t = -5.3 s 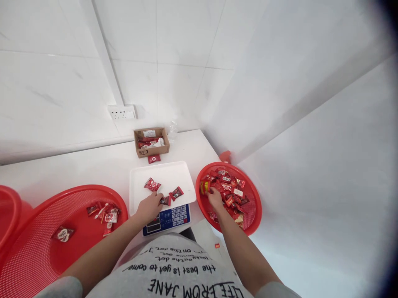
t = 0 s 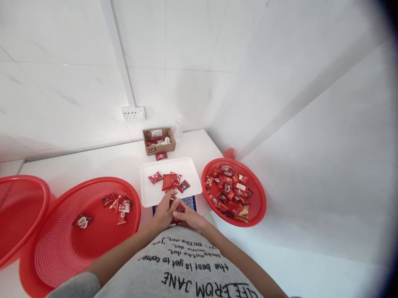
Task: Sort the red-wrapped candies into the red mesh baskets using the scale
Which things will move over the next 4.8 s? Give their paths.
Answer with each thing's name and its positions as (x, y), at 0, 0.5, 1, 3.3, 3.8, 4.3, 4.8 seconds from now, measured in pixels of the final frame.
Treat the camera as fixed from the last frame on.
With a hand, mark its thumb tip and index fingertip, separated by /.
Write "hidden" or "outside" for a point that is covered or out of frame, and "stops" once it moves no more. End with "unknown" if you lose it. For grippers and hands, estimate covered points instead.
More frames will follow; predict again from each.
red mesh basket: (81, 235) (82, 235) (89, 209) hidden (66, 169) (38, 180) outside
red and black candy: (175, 204) (210, 197) (224, 203) (221, 204) stops
flat red candy packet: (180, 209) (216, 200) (220, 200) (216, 201) stops
left hand: (179, 200)/(179, 194) (145, 221)/(139, 200) (140, 197)/(135, 182) unknown
right hand: (174, 214)/(171, 202) (206, 197)/(210, 191) (216, 201)/(221, 195) (215, 203)/(218, 196) stops

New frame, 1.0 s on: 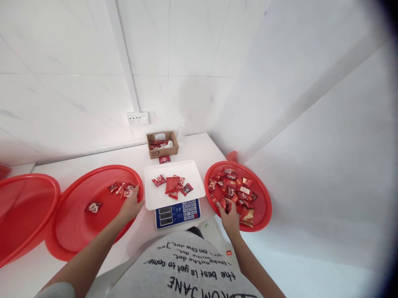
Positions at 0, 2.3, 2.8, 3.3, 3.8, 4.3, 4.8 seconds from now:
red mesh basket: (95, 210) hidden (75, 171) (52, 181) (30, 237) stops
red candy with white lettering: (159, 180) (159, 180) (159, 180) (159, 180) (160, 179) (126, 189) (124, 170)

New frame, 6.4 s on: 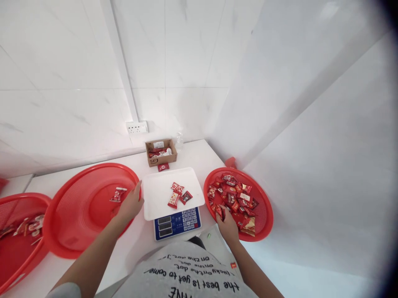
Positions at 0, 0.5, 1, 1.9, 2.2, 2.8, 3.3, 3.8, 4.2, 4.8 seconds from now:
red mesh basket: (93, 209) (103, 182) stops
red and black candy: (186, 197) (186, 197) (186, 197) (186, 197) (183, 193) (152, 182) (120, 191) stops
red and cream candy: (173, 199) (173, 199) (172, 198) (123, 195) stops
red and white patterned candy: (177, 189) (177, 189) (177, 189) (177, 188) (175, 188) (147, 183) (99, 181) stops
red and black candy: (222, 213) (222, 214) (222, 213) (222, 213) (222, 213) (222, 212) (217, 207) (192, 206) (183, 197) (176, 194)
flat red candy packet: (218, 211) (219, 211) (218, 211) (219, 211) (219, 211) (219, 211) (213, 203) (175, 204) (165, 198) (158, 188)
left hand: (140, 196)/(139, 181) (131, 197)/(134, 186) (174, 203)/(179, 199) (186, 201)/(183, 186) (188, 197)/(188, 189) (151, 184)/(154, 178) (164, 203)/(164, 194) (179, 205)/(182, 205) (168, 197)/(167, 197) (179, 200)/(182, 194)
right hand: (218, 213)/(219, 205) (219, 213)/(219, 205) (218, 213)/(219, 205) (219, 213)/(219, 205) (218, 213)/(219, 205) (219, 213)/(219, 206) (211, 207)/(214, 199) (186, 209)/(184, 201) (182, 196)/(181, 194) (215, 206)/(213, 202)

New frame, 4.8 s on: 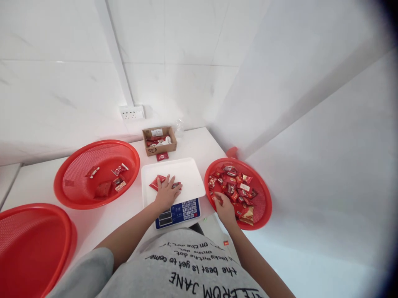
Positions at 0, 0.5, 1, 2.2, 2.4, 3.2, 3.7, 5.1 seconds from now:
red and black candy: (176, 185) (168, 185) (168, 185) (168, 185) (168, 185) (168, 185) (168, 185) (171, 178)
left hand: (179, 191)/(182, 185) (173, 198)/(174, 194) (167, 200)/(168, 198) (169, 202)/(171, 200) (169, 204)/(172, 202) (169, 209)/(172, 204) (168, 208)/(172, 201) (173, 190)/(170, 175)
right hand: (216, 198)/(214, 193) (215, 188)/(217, 181) (210, 193)/(208, 183) unknown

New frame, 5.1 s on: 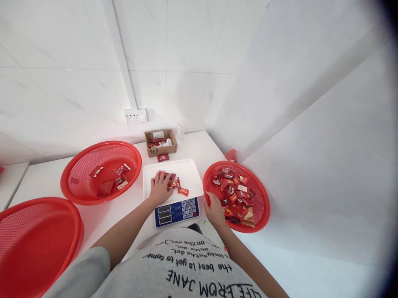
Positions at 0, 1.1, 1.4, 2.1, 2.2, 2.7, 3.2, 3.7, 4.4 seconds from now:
orange-red candy: (183, 191) (175, 193) (173, 190) (169, 193) stops
orange-red candy: hidden hidden hidden hidden hidden (229, 188) (186, 190) (179, 191) (177, 187)
left hand: (173, 189)/(170, 175) (177, 191)/(174, 175) (174, 187)/(174, 178) (165, 205)/(165, 194) (166, 205)/(166, 195) (169, 204)/(169, 195) (169, 207)/(170, 199) (171, 210)/(177, 202) (183, 192)/(181, 188)
right hand: (206, 200)/(205, 192) (206, 201)/(205, 193) (206, 201)/(205, 192) (224, 195)/(226, 186) (222, 198)/(220, 189) (226, 187)/(231, 182) (186, 185)/(186, 179) (206, 200)/(206, 191) (207, 203)/(208, 193)

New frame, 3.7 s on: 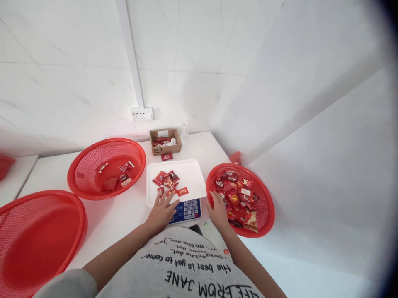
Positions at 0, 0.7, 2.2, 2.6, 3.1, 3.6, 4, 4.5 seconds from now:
red mesh basket: (36, 243) (36, 243) (36, 243) (36, 243) (52, 241) (66, 240) (74, 236) (87, 231)
red mesh basket: (107, 169) (107, 169) (107, 170) (108, 170) (85, 169) (55, 167) (50, 168) (50, 168)
left hand: (174, 209)/(179, 201) (186, 192)/(184, 188) (98, 196)/(93, 191) (99, 197)/(92, 192) unknown

